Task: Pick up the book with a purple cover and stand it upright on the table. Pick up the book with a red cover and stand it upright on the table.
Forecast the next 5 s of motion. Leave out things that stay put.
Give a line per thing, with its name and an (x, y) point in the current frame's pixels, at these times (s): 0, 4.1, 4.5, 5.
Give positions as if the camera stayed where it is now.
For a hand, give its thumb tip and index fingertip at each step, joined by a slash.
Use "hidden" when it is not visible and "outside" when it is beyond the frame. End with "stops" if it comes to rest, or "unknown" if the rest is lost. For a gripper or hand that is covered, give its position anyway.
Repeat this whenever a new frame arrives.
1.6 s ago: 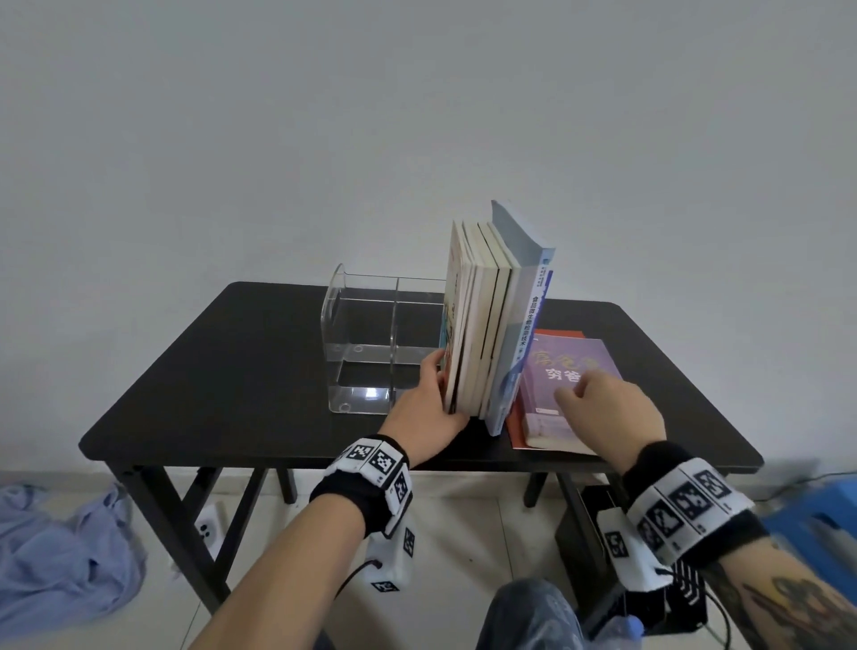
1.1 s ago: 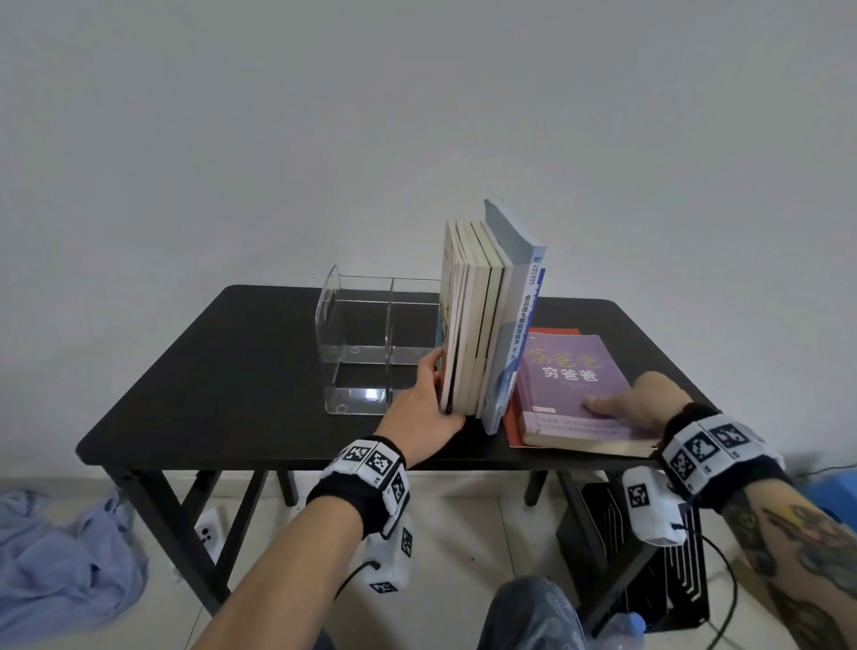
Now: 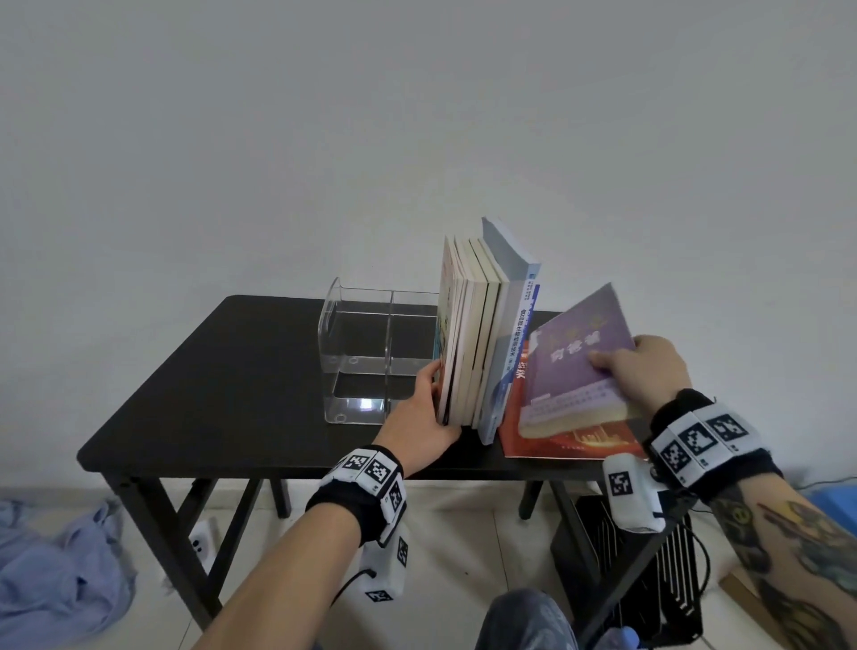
purple-covered book: (576, 365) (438, 306) (439, 316) (437, 320)
book with colorful cover: (447, 326) (462, 339) stops
left hand: (463, 426)/(440, 359) (446, 402)/(419, 339) (447, 407)/(430, 349) (451, 410)/(423, 337)
right hand: (591, 360)/(604, 370) (434, 354)/(453, 333) (443, 366)/(450, 359) (529, 427)/(548, 413)

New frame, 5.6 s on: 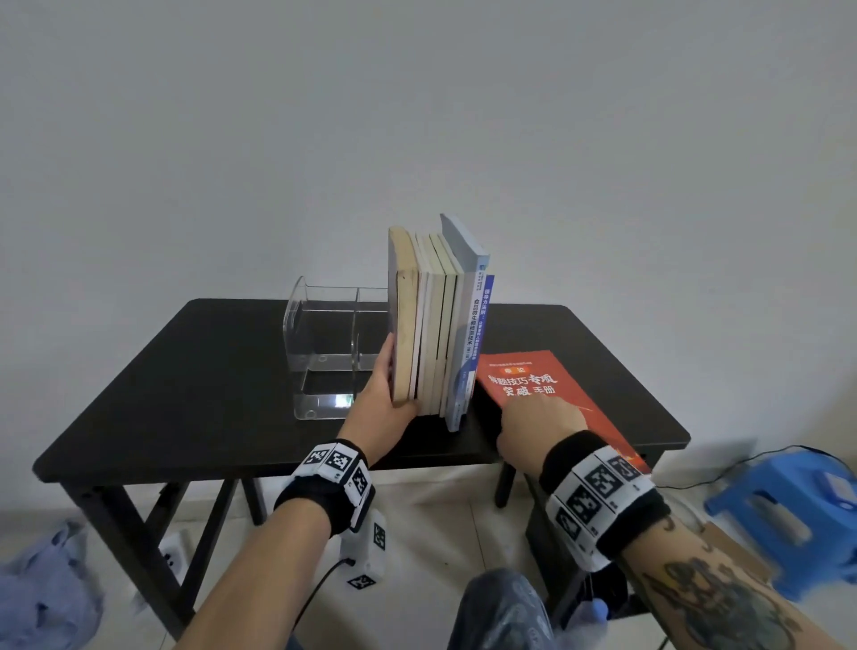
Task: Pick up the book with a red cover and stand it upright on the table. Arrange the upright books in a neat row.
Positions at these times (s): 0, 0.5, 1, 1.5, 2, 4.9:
purple-covered book: (402, 315) (404, 315) (403, 319) (407, 304) (412, 289) hidden
thin red book: (549, 391) (629, 119) (590, 97) (402, 218) (378, 270) hidden
left hand: (419, 401)/(390, 331) (421, 406)/(392, 330) (419, 409)/(391, 335) (434, 391)/(357, 336) (426, 402)/(381, 336) unknown
right hand: (512, 428)/(519, 437) (591, 241)/(588, 242) (474, 209)/(472, 270) (383, 320)/(416, 276) (392, 352)/(436, 292) unknown

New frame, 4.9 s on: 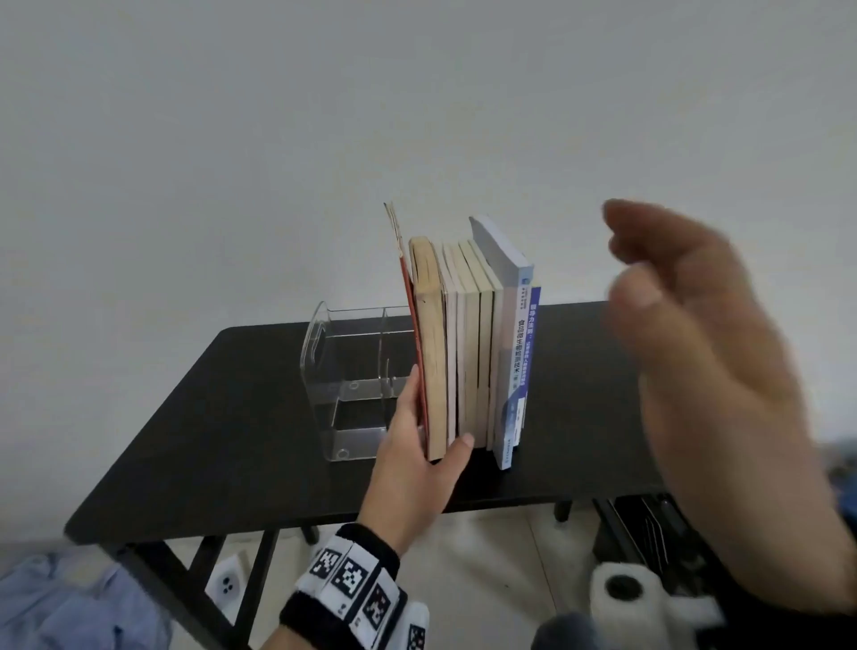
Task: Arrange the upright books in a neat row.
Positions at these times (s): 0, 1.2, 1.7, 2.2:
purple-covered book: hidden (294, 316) (241, 302) (229, 297)
thin red book: hidden (261, 301) (210, 289) (199, 285)
book with colorful cover: (451, 342) (326, 310) (276, 295) (263, 288)
bunch of white and blue books: (498, 342) (354, 290) (291, 269) (277, 264)
clear acrylic book holder: (359, 382) (243, 314) (197, 305) (190, 300)

